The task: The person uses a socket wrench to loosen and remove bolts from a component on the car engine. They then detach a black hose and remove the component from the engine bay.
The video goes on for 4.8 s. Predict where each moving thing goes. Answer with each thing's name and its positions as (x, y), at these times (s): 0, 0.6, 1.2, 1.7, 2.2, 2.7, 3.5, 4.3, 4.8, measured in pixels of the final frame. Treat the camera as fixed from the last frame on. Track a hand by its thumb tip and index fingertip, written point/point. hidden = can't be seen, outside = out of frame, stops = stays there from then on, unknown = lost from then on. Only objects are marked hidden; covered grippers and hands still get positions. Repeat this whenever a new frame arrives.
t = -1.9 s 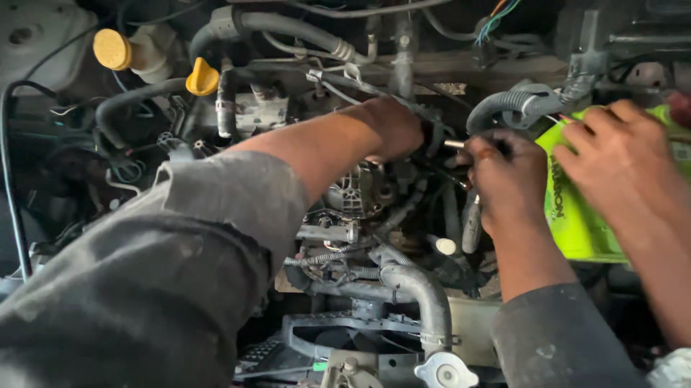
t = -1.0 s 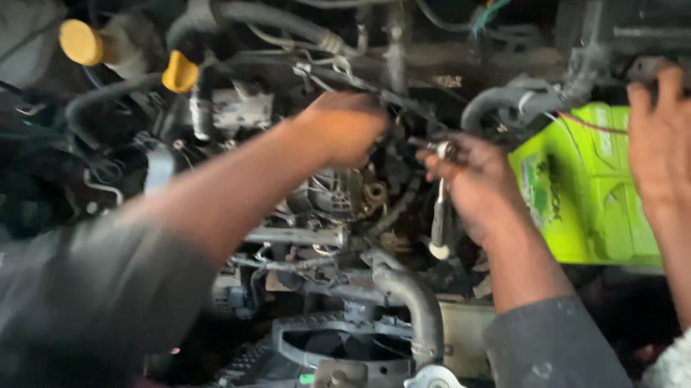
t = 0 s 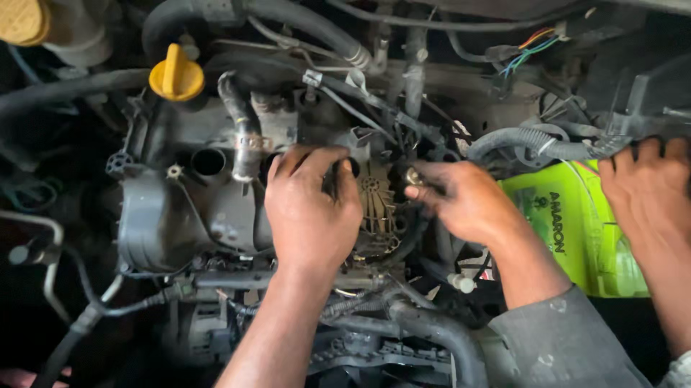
ratchet wrench with dark grip: (426, 183) (419, 178) (414, 167) (418, 170) (421, 178) (417, 196) (417, 182) (421, 166) (422, 182)
left hand: (343, 166)/(342, 153) (341, 167)/(340, 155) (384, 183)/(395, 141) (395, 194)/(400, 167) (385, 197)/(381, 165) (383, 195)/(375, 165) (383, 196)/(376, 163) (402, 181)/(391, 162) (405, 188)/(402, 163)
right hand: (406, 190)/(408, 166) (403, 190)/(414, 182) (428, 177)/(419, 163) (417, 181)/(418, 164) (443, 190)/(430, 179) (428, 220)/(424, 204) (438, 192)/(427, 186) (432, 172)/(424, 161) (443, 162)/(400, 151)

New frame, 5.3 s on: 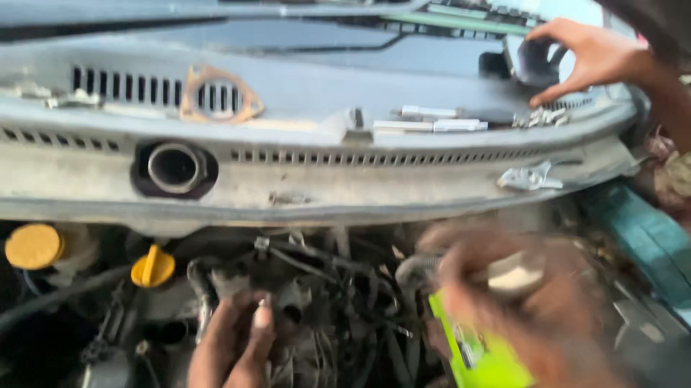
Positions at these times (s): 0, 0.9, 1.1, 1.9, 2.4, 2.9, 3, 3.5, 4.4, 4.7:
ratchet wrench with dark grip: (513, 278) (606, 80) (525, 386) (447, 386) (377, 385) (407, 377) (396, 366) outside (484, 380) outside
screwdriver-style socket driver with dark handle: (473, 115) (535, 78) outside outside outside outside outside outside outside outside
small chrome socket: (262, 305) hidden hidden hidden hidden hidden hidden hidden (256, 329) (235, 340)
small chrome socket: (419, 112) (475, 8) (350, 326) outside hidden hidden hidden hidden hidden hidden
left hand: (269, 304)/(266, 295) (302, 325)/(306, 319) (311, 355)/(353, 339) outside/(168, 360) (365, 93)/(351, 85) (324, 328)/(338, 345) (315, 324)/(336, 351) (267, 335)/(300, 343) (233, 307)/(254, 274) (201, 311)/(217, 309)
right hand: (464, 273)/(459, 264) (496, 274)/(492, 264) (489, 276)/(488, 264) (479, 286)/(467, 265) outside/(358, 361) (367, 374)/(373, 377) (379, 360)/(369, 361) (412, 383)/(375, 351) (444, 360)/(432, 338) (397, 385)/(402, 353)

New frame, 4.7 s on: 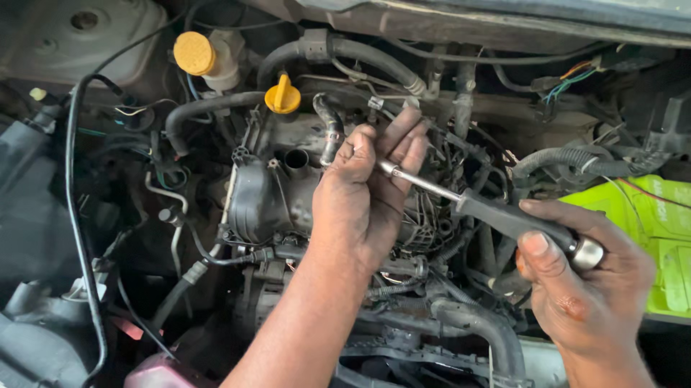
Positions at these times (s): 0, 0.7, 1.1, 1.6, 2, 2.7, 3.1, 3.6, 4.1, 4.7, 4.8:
ratchet wrench with dark grip: (583, 255) (628, 244) (619, 245) (619, 252) (567, 237) (551, 226) (508, 158) (491, 214) (513, 152) (491, 152) (494, 173)
screwdriver-style socket driver with dark handle: (475, 206) (510, 205) (512, 220) (509, 237) (496, 223) (490, 216) (475, 178) (462, 174) (474, 162) (472, 167) (465, 164)
small chrome socket: (383, 165) (401, 173) (417, 197) (430, 224) (447, 213) (457, 209) hidden hidden hidden hidden hidden
left hand: (359, 133)/(376, 132) (429, 183)/(429, 167) (442, 208)/(439, 202) (449, 231)/(437, 206) (407, 194)/(410, 185) (415, 188)/(419, 180) (426, 201)/(432, 176) (457, 182)/(460, 157) (458, 177)/(466, 154) (471, 180)/(462, 162) (473, 176)/(458, 159)
right hand: (529, 237)/(533, 220) (577, 223)/(569, 211) (566, 230)/(560, 224) (559, 239)/(556, 234) (521, 225)/(531, 222) (507, 215)/(521, 211) (470, 168)/(495, 151) (462, 179)/(473, 150) (516, 169)/(508, 136) (499, 166)/(499, 143) (483, 166)/(508, 154)

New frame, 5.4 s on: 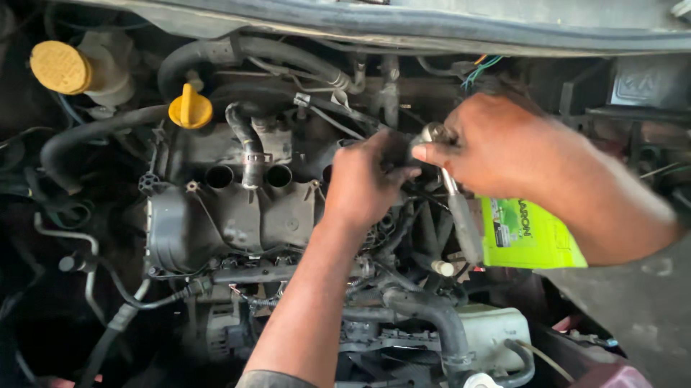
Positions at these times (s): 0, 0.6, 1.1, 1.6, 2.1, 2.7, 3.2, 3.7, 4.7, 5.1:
ratchet wrench with dark grip: (450, 185) (433, 133) (420, 131) (439, 130) (449, 125) (492, 119) (448, 173) (480, 156) (421, 134) (422, 94)
screwdriver-style socket driver with dark handle: (408, 153) (412, 153) (401, 153) (416, 148) (423, 145) (448, 140) (422, 143) (436, 140) (398, 155) (399, 152)
left hand: (413, 174)/(408, 141) (405, 171)/(412, 127) (405, 169)/(397, 128) (415, 167)/(409, 126) (420, 171)/(420, 132) (431, 171)/(427, 126) (431, 170)/(419, 141) (428, 165)/(419, 128) (413, 169)/(403, 140) (416, 171)/(395, 144)
right hand: (430, 160)/(453, 149) (440, 154)/(419, 121) (412, 150)/(422, 127) (439, 138)/(426, 113) (440, 139)/(430, 107) (467, 132)/(469, 117) (440, 138)/(462, 139) (454, 126)/(460, 125) (408, 158)/(423, 142) (445, 182)/(446, 165)

